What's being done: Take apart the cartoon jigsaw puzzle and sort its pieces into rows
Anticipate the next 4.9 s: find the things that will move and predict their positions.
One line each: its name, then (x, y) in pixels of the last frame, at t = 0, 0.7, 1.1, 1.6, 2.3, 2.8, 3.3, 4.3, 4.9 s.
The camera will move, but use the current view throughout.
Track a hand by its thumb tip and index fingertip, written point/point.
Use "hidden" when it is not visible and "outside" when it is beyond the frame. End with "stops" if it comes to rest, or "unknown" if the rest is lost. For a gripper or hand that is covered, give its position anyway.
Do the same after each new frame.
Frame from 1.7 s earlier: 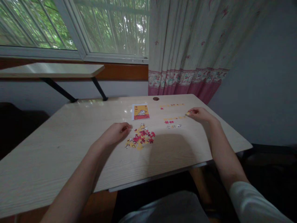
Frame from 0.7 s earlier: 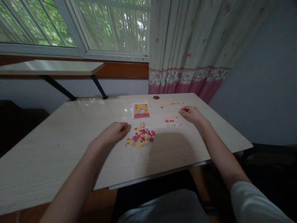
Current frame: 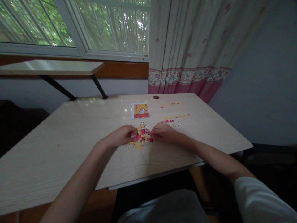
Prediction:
red puzzle piece: (137, 134) (141, 132) (148, 135) (152, 127) (164, 114) (166, 109) stops
red and white puzzle piece: hidden hidden hidden hidden hidden (136, 134) (136, 134) (144, 128) (146, 128)
left hand: (136, 139)/(135, 139) (142, 135)/(139, 136) (148, 137)/(146, 137) (142, 131)/(143, 130) (134, 133)/(133, 132) (136, 138)/(135, 136) (135, 138)/(134, 137) (145, 130)/(145, 125) (146, 131)/(145, 125)
right hand: (154, 136)/(151, 136) (152, 137)/(149, 135) (151, 137)/(149, 134) (155, 129)/(154, 126) (166, 117)/(164, 113) (167, 110)/(168, 108) (167, 108)/(167, 107) (146, 130)/(147, 129) (147, 131)/(146, 127)

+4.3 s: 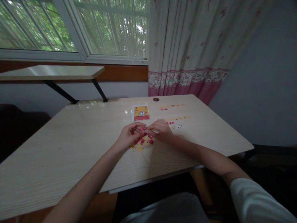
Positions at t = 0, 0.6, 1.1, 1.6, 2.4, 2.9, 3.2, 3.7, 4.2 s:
red and white puzzle piece: (144, 131) (146, 130) (158, 117) (170, 114) (177, 121) stops
left hand: (145, 132)/(145, 127) (146, 133)/(145, 128) (135, 132)/(137, 131) (134, 133)/(136, 133) (134, 133)/(134, 133) (134, 132)/(134, 134) (131, 133)/(131, 134) (129, 142)/(129, 141) (130, 141)/(132, 141)
right hand: (146, 132)/(147, 131) (147, 134)/(146, 129) (159, 120)/(158, 116) (172, 117)/(171, 114) (178, 122)/(177, 121) (179, 123)/(177, 121) (179, 120)/(178, 120) (157, 134)/(155, 135) (151, 138)/(150, 139)

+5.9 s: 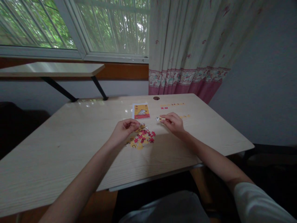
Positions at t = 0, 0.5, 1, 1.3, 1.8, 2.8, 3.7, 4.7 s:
white patterned puzzle piece: (158, 119) (158, 119) (177, 119) (188, 124) (186, 123) stops
yellow puzzle piece with dark marking: hidden hidden hidden hidden hidden hidden (135, 133) (143, 133)
left hand: (140, 126)/(139, 126) (134, 129)/(135, 131) (132, 136)/(131, 137) (133, 141)/(133, 138) (131, 140)/(132, 138) (131, 138)/(131, 139) (132, 140)/(133, 139) (143, 135)/(139, 126)
right hand: (161, 121)/(159, 117) (161, 122)/(159, 118) (179, 120)/(178, 118) (190, 125)/(188, 123) (188, 125)/(186, 123) (151, 137)/(149, 138) (150, 137)/(149, 137) (146, 140)/(145, 134)

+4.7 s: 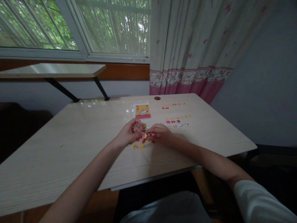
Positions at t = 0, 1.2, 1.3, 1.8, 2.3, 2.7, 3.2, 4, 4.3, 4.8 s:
yellow puzzle piece with dark marking: (144, 133) (156, 121) (158, 119) (159, 119) (181, 104) (191, 104) (189, 104) stops
yellow and white puzzle piece: hidden (129, 144) (129, 144) (129, 144) (129, 144) (129, 144) (129, 144) (129, 144) (129, 142) (140, 129)
left hand: (145, 135)/(140, 126) (138, 126)/(135, 126) (134, 126)/(133, 128) (130, 128)/(131, 129) (131, 129)/(132, 131) (131, 129)/(132, 130) (132, 130)/(132, 131) (128, 146)/(128, 141) (126, 147)/(127, 143) (140, 137)/(138, 135)
right hand: (147, 140)/(146, 134) (157, 125)/(156, 120) (159, 122)/(159, 118) (160, 123)/(159, 118) (182, 104)/(182, 103) (192, 106)/(192, 104) (192, 107)/(188, 104) (187, 104)/(184, 102) (164, 119)/(160, 117) (152, 143)/(148, 142)

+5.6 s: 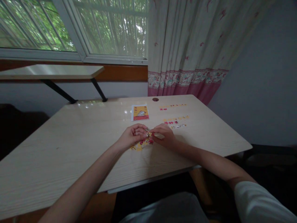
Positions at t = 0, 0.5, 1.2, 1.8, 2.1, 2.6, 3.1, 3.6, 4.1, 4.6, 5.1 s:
yellow and white puzzle piece: (148, 133) (152, 129) (179, 118) (190, 124) stops
yellow puzzle piece: hidden hidden hidden hidden (137, 131) (139, 130) (142, 127) (144, 128) (160, 114) (162, 114) (160, 107)
left hand: (147, 136)/(146, 129) (145, 133)/(144, 129) (134, 131)/(136, 131) (134, 131)/(135, 131) (134, 132)/(135, 132) (140, 131)/(139, 130) (143, 128)/(142, 126) (145, 129)/(142, 124) (134, 129)/(135, 127) (129, 128)/(131, 128) (128, 128)/(131, 128)
right hand: (151, 137)/(150, 134) (155, 130)/(154, 127) (182, 118)/(180, 117) (192, 127)/(191, 124) (189, 123)/(188, 121) (164, 128)/(161, 131) (149, 130)/(146, 125) (146, 132)/(145, 128) (161, 117)/(160, 112) (163, 116)/(162, 111) (162, 108)/(161, 106)

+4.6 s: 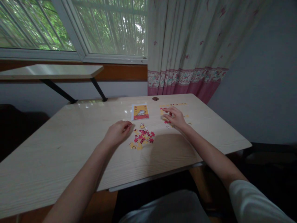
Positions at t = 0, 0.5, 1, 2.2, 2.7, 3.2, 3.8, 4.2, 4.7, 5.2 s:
yellow puzzle piece: (162, 113) (160, 106) stops
red and white puzzle piece: hidden hidden hidden (144, 132) (145, 130) (147, 126) (147, 125) (147, 125) (147, 125) (161, 112)
left hand: (130, 128)/(131, 127) (129, 127)/(131, 127) (130, 128)/(132, 128) (143, 134)/(143, 132) (144, 133)/(144, 133) (144, 129)/(142, 129) (145, 130)/(145, 124) (144, 129)/(144, 127) (143, 129)/(143, 124) (141, 130)/(142, 131)
right hand: (164, 115)/(162, 110) (161, 107)/(161, 105) (160, 107)/(160, 104) (145, 135)/(144, 131) (147, 132)/(146, 131) (149, 127)/(149, 124) (149, 128)/(148, 124) (147, 129)/(147, 123) (149, 128)/(148, 124) (164, 116)/(163, 112)

